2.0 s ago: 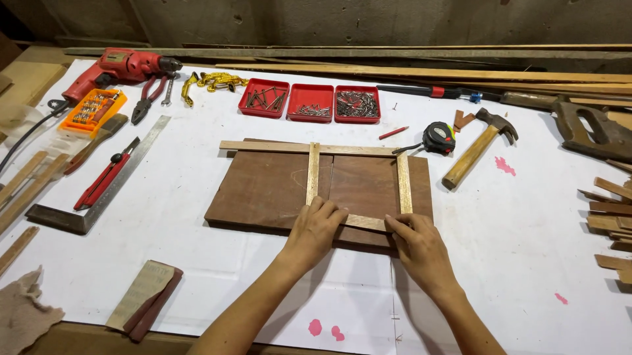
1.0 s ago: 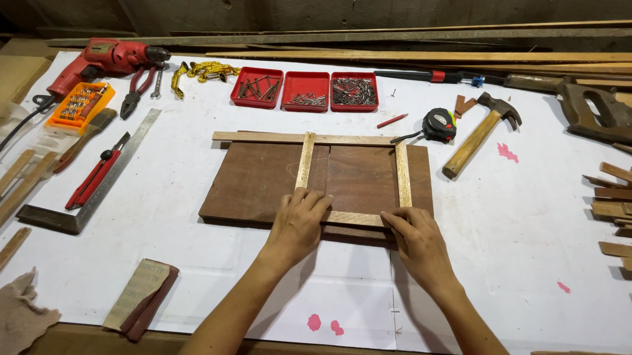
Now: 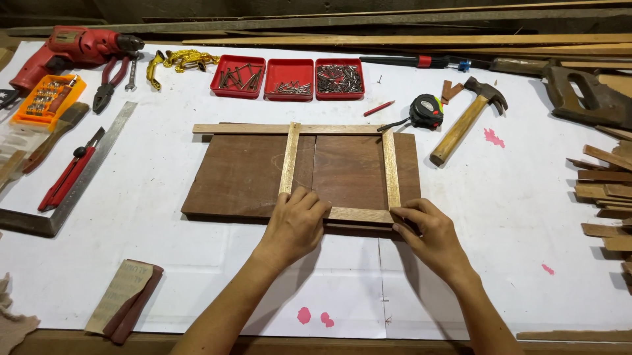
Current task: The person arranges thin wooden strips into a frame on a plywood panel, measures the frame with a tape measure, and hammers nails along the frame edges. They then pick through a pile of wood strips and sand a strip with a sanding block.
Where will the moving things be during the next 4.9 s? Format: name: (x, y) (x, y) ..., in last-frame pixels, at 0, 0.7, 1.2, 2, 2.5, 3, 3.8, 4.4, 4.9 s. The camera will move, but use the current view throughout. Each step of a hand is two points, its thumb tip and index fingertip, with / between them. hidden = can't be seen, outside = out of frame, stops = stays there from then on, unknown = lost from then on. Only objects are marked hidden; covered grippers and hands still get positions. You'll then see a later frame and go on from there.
short light wooden strip: (348, 214) (342, 214) (335, 197) stops
small metal nail: hidden hidden hidden hidden hidden hidden hidden (349, 64) (373, 112)
left hand: (321, 215)/(324, 211) (317, 218)/(319, 208) (330, 141)/(329, 136) (329, 75)/(334, 68) (328, 70)/(333, 68) (340, 65)/(338, 62) (342, 66)/(343, 62) (347, 70)/(344, 69) (369, 115)/(362, 112)
right hand: (395, 228)/(393, 212) (382, 222)/(381, 203) (339, 147)/(336, 132) (353, 77)/(343, 68) (363, 76)/(350, 71) (361, 76)/(350, 68) (362, 81)/(351, 69) (355, 71)/(352, 57) (376, 121)/(372, 102)

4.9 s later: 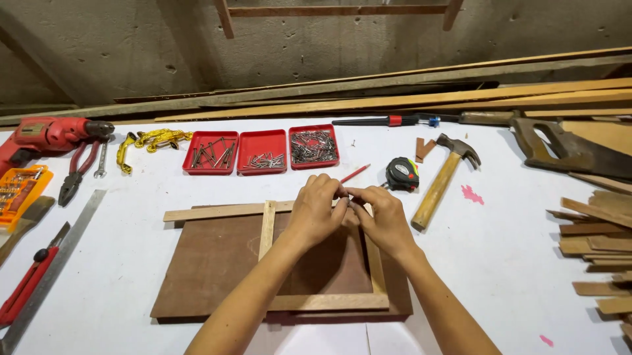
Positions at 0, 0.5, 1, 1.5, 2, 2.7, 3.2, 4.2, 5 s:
claw hammer with wooden handle: (443, 178) (443, 178) (443, 178) (446, 160) (458, 158) (337, 274) (330, 295) (331, 292) (333, 290)
short light wooden strip: (324, 302) (324, 302) (324, 302) (324, 302) (324, 302) (324, 302) (314, 319) (318, 336) outside
small metal nail: (349, 196) (392, 249) (446, 219) (457, 199) hidden hidden hidden hidden hidden
left hand: (345, 199)/(338, 196) (391, 249)/(381, 244) (439, 214)/(440, 210) (448, 195)/(445, 168) (464, 183)/(442, 154) (315, 310)/(315, 294) (304, 310)/(313, 308) (308, 316)/(314, 306) (330, 324)/(318, 310)
right hand: (353, 206)/(347, 188) (400, 257)/(393, 242) (452, 224)/(450, 215) (460, 201)/(459, 195) (465, 206)/(465, 201) (383, 315)/(368, 302) (375, 323)/(373, 302) (382, 317)/(378, 296) (399, 304)/(384, 289)

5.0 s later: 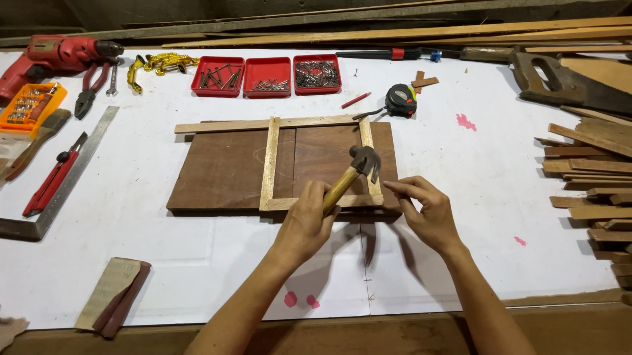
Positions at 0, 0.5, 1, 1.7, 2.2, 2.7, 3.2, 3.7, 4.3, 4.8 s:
claw hammer with wooden handle: (341, 186) (344, 197) (345, 199) (362, 207) (364, 207) (366, 206) (362, 199) (360, 201) (363, 183) (364, 180)
short light wooden strip: (339, 202) (339, 202) (339, 202) (339, 202) (339, 202) (339, 202) (339, 202) (339, 202) (312, 204) (311, 201)
left hand: (338, 208)/(328, 197) (354, 207)/(347, 184) (353, 213)/(348, 188) (362, 228)/(355, 198) (360, 229)/(356, 196) (358, 231)/(352, 196) (359, 222)/(353, 187) (356, 223)/(348, 194) (345, 212)/(349, 199) (344, 204)/(347, 196)
right hand: (399, 199)/(386, 185) (388, 198)/(383, 190) (385, 201)/(379, 192) (383, 198)/(400, 184) (381, 198)/(400, 187) (381, 198)/(400, 187) (381, 199)/(400, 187) (384, 207)/(398, 179) (388, 208)/(379, 194) (383, 208)/(379, 197)

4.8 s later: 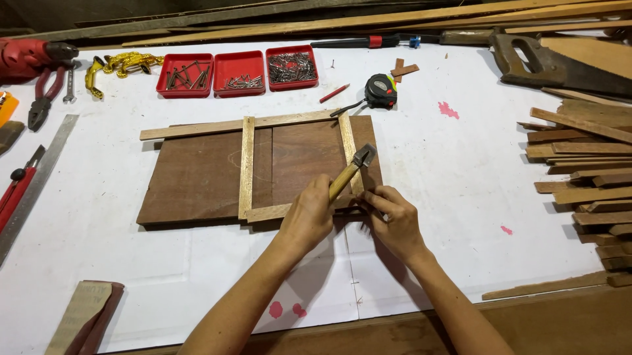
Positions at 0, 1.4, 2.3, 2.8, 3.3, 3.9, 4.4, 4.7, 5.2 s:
claw hammer with wooden handle: (343, 180) (341, 204) (339, 203) (330, 196) (324, 199) (320, 202) (385, 159) (430, 109) (448, 64)
short light wooden strip: (286, 210) (301, 206) (301, 206) (301, 206) (295, 206) (299, 203) stops
left hand: (325, 206)/(327, 197) (335, 227)/(333, 187) (335, 227)/(333, 188) (331, 219)/(326, 182) (326, 221)/(321, 184) (324, 219)/(318, 192) (380, 177)/(377, 148) (422, 127)/(421, 101) (444, 79)/(443, 56)
right hand: (366, 207)/(361, 196) (362, 203)/(364, 192) (363, 203)/(364, 195) (363, 206)/(363, 188) (358, 203)/(358, 191) (343, 207)/(345, 187) (382, 173)/(386, 149) (428, 122)/(432, 104) (442, 78)/(443, 69)

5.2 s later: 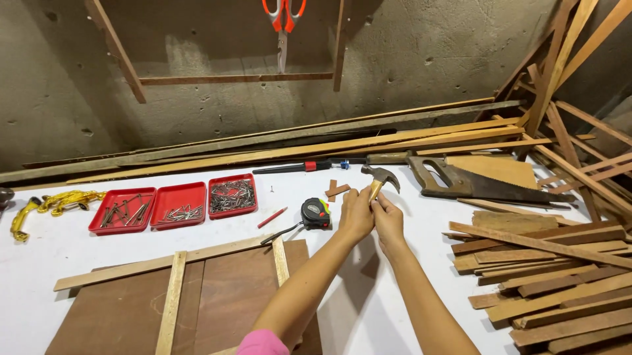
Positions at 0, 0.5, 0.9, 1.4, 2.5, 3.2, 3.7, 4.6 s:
claw hammer with wooden handle: (374, 191) (369, 194) (376, 197) (361, 212) stops
left hand: (373, 206)/(369, 185) (367, 207)/(365, 196) (372, 219)/(372, 205) (417, 271)/(424, 250) (566, 301)/(563, 273) (552, 264)/(542, 249) (545, 280)/(542, 277) (542, 279)/(540, 268)
right hand: (373, 202)/(374, 192) (368, 205)/(365, 197) (377, 213)/(374, 203) (426, 272)/(426, 256) (603, 299)/(584, 282) (610, 306)/(588, 294) (612, 305)/(591, 294) (566, 294)/(556, 281)

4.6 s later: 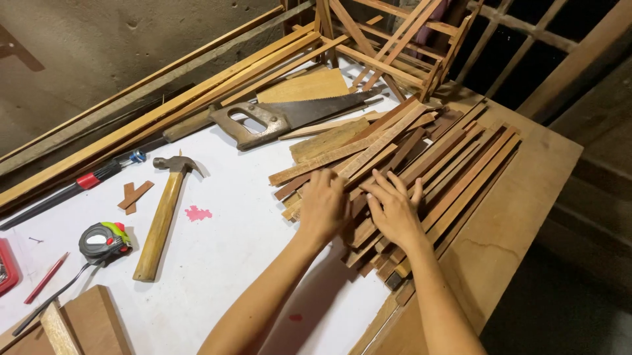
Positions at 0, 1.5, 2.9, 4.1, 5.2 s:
long thin wooden strip: (370, 154) (355, 205) (230, 354) outside hidden
left hand: (346, 195)/(343, 185) (329, 223)/(329, 207) (211, 332)/(216, 316) outside outside
right hand: (369, 197)/(363, 188) (364, 199)/(349, 185) (264, 335)/(245, 317) outside outside

